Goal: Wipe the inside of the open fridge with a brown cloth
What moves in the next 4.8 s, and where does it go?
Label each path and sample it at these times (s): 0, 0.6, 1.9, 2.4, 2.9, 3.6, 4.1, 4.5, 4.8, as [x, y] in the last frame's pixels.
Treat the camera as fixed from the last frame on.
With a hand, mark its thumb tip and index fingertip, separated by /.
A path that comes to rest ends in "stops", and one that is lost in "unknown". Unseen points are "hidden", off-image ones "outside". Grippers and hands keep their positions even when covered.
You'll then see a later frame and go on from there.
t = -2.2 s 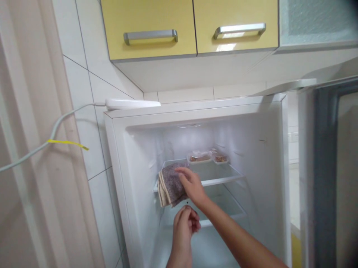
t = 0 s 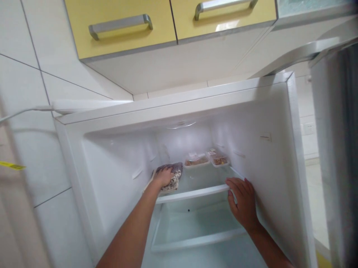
brown patterned cloth: hidden hidden [169, 173] [168, 173] [168, 174] [182, 189] [213, 185] [184, 191] [172, 191]
right hand: [231, 191]/[225, 184] [229, 190]/[224, 183] [231, 191]/[224, 183] [231, 192]/[223, 183] [231, 193]/[223, 183] [233, 195]/[226, 176] [239, 191]/[235, 174] [240, 193]/[233, 178] [240, 193]/[232, 178]

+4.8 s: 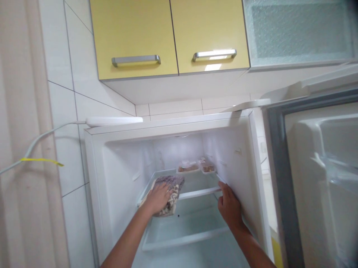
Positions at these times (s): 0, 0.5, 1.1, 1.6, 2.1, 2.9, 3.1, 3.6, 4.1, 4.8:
brown patterned cloth: [167, 194] [166, 183] [165, 174] [163, 187] [196, 192] [201, 188] [211, 190] [215, 148] [212, 147] [229, 161]
right hand: [224, 197]/[218, 184] [224, 197]/[217, 186] [224, 197]/[217, 188] [224, 199]/[216, 188] [225, 207]/[223, 194] [196, 209]/[205, 183] [205, 200]/[212, 184] [197, 172]/[200, 152] [209, 153]/[206, 148] [222, 174]/[219, 160]

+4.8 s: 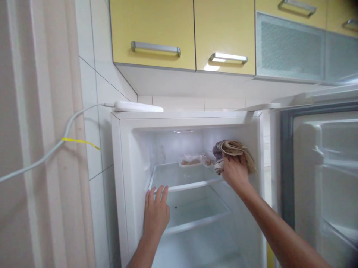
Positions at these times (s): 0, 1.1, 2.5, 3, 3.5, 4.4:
brown patterned cloth: [234, 155] [206, 147] [224, 154] hidden hidden [218, 141]
right hand: [227, 166]/[225, 154] [204, 156]/[203, 154] [218, 164]/[216, 156] unknown

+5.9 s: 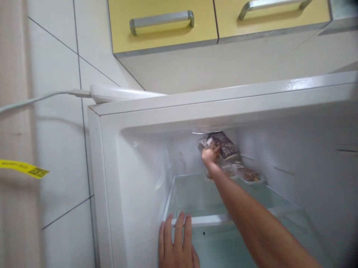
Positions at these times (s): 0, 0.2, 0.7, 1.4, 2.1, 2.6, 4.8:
brown patterned cloth: [218, 146] [188, 146] [213, 147] [188, 147] [185, 167] [183, 149] [170, 153]
left hand: [190, 243]/[190, 217] [191, 243]/[190, 218] [195, 244]/[191, 217] [193, 244]/[190, 218] [191, 243]/[191, 219] [190, 244]/[191, 218] [187, 251]/[191, 219]
right hand: [204, 150]/[209, 142] [183, 160]/[181, 149] [217, 156]/[210, 146] [183, 159]/[182, 149] [183, 177]/[180, 173] [184, 156]/[180, 148] [164, 150]/[161, 143]

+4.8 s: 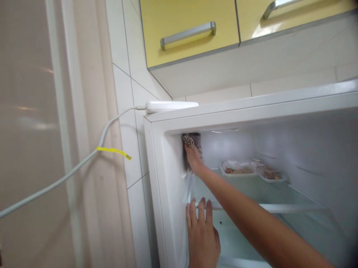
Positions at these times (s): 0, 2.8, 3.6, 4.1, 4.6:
brown patterned cloth: [192, 147] [190, 164] [178, 179] [183, 166] [187, 159]
left hand: [208, 226]/[211, 203] [207, 176]/[208, 172] [191, 193]/[193, 178] [194, 175]/[193, 166] [196, 172]/[197, 162]
right hand: [187, 145]/[184, 139] [178, 184]/[172, 178] [270, 201]/[265, 195] [272, 201]/[267, 195] [274, 200]/[267, 194]

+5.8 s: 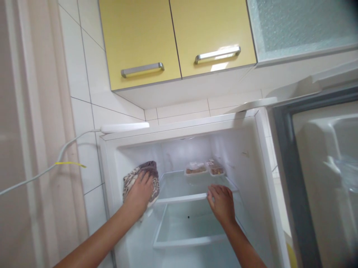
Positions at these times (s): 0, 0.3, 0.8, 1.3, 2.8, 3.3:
brown patterned cloth: [141, 182] [134, 163] [153, 154] [159, 153] [155, 175] [161, 167]
left hand: [147, 192]/[154, 184] [143, 171]/[147, 166] [159, 161]/[159, 158] [164, 159]/[164, 157] [163, 180]/[163, 175] [170, 171]/[170, 165]

